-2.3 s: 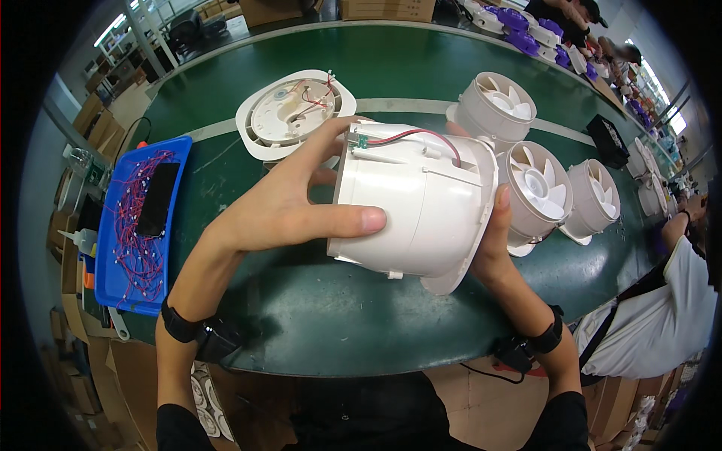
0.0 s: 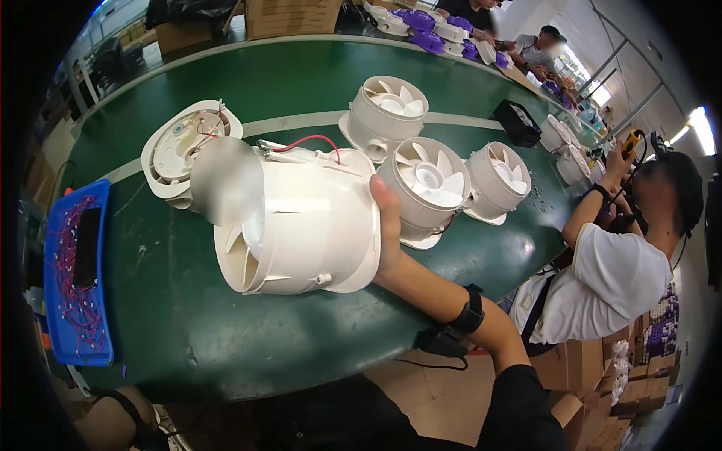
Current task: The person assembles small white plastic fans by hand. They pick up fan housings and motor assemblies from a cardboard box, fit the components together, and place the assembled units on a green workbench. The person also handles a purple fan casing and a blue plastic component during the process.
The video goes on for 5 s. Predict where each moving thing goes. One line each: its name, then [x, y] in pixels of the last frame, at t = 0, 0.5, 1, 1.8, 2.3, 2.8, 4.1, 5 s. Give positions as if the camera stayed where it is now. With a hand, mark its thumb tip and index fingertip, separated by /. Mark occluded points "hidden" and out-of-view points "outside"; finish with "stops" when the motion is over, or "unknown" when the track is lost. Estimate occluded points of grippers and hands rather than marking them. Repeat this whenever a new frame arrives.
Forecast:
white fan housing with red wires: [302, 221] [302, 222] [318, 215] [313, 219] [284, 234] [267, 278] [267, 247] [270, 212]
right hand: [377, 171]/[305, 164] [377, 172]/[309, 166] [405, 171]/[332, 160] [407, 178]/[325, 154] [321, 319]/[344, 214] [316, 334]/[297, 312] [326, 307]/[301, 218] [350, 239]/[307, 189]

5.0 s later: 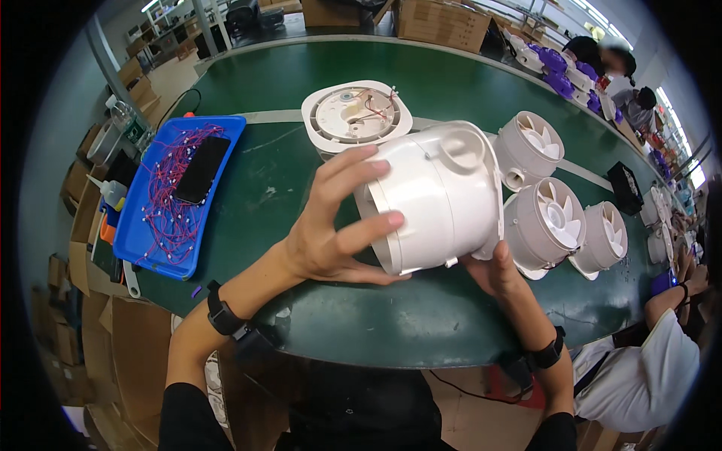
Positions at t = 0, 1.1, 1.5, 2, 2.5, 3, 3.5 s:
white fan housing with red wires: [431, 201] [421, 209] [422, 206] [434, 205] [442, 206] [508, 184] [483, 134]
left hand: [399, 269]/[405, 224] [397, 266]/[373, 168] [395, 264]/[372, 160] [394, 266]/[386, 166] [375, 255]/[376, 202] [385, 219]/[399, 181] [435, 153]/[456, 135]
right hand: [498, 245]/[452, 193] [446, 298]/[488, 175] [446, 291]/[482, 174] [433, 271]/[455, 180] [426, 266]/[467, 169] [461, 208]/[491, 170] [447, 237]/[443, 235]

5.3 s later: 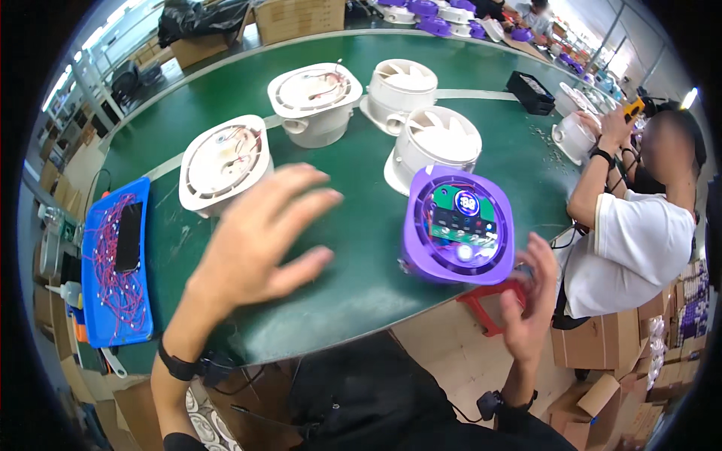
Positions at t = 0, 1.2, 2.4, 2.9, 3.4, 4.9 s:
purple fan casing with circuit board: [457, 228] [321, 262] [304, 270] [296, 285] [307, 283] [528, 181]
blue battery pack: hidden hidden hidden hidden [353, 252] [464, 318]
left hand: [313, 256]/[330, 195] [302, 284]/[327, 217] [313, 320]/[338, 227] [268, 319]/[316, 237] [292, 326]/[314, 229] [464, 312]/[463, 301]
right hand: [503, 293]/[534, 240] [369, 267]/[368, 240] [337, 256]/[342, 259] [333, 264]/[340, 260] [429, 191]/[400, 200] [496, 297]/[488, 286]

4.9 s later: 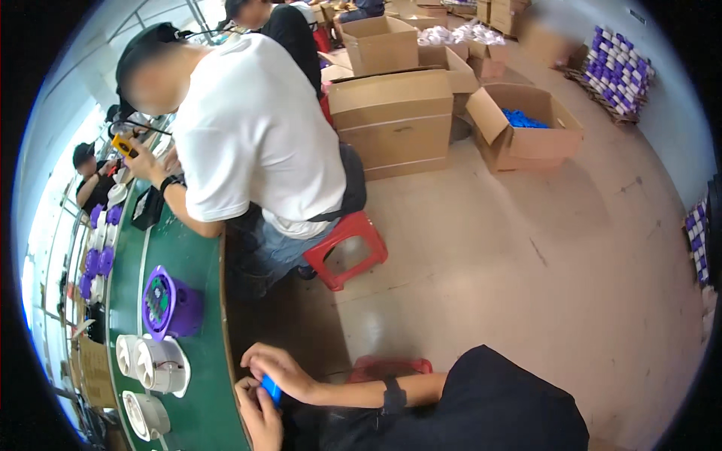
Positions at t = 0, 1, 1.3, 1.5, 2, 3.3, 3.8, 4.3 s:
white fan housing with red wires: outside outside outside outside outside [164, 437] [163, 444] [163, 444]
purple fan casing with circuit board: [171, 304] [171, 304] [171, 304] [171, 304] [171, 304] [171, 304] [171, 311] [193, 280]
left hand: [263, 390]/[260, 383] [276, 410]/[269, 393] [283, 406]/[282, 401] [279, 422]/[278, 419] outside/[236, 439] outside/[141, 445] outside/[137, 446] outside/[135, 450]
right hand: [253, 361]/[244, 365] [504, 141]/[498, 161] [470, 213]/[465, 219] [397, 275]/[394, 280] [232, 396]/[244, 400] outside [154, 364]/[129, 344] [165, 312]/[151, 298]

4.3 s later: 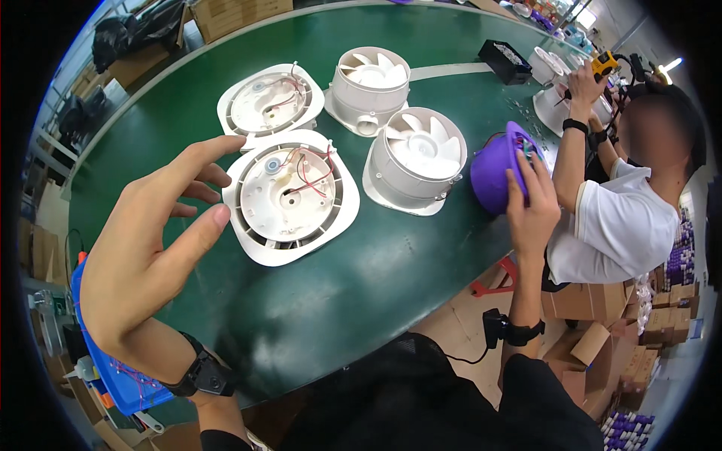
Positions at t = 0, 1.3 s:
purple fan casing with circuit board: [507, 173] [449, 259]
left hand: [223, 216]/[237, 142] [460, 332]/[455, 170]
right hand: [511, 174]/[522, 152] [539, 249]/[515, 231]

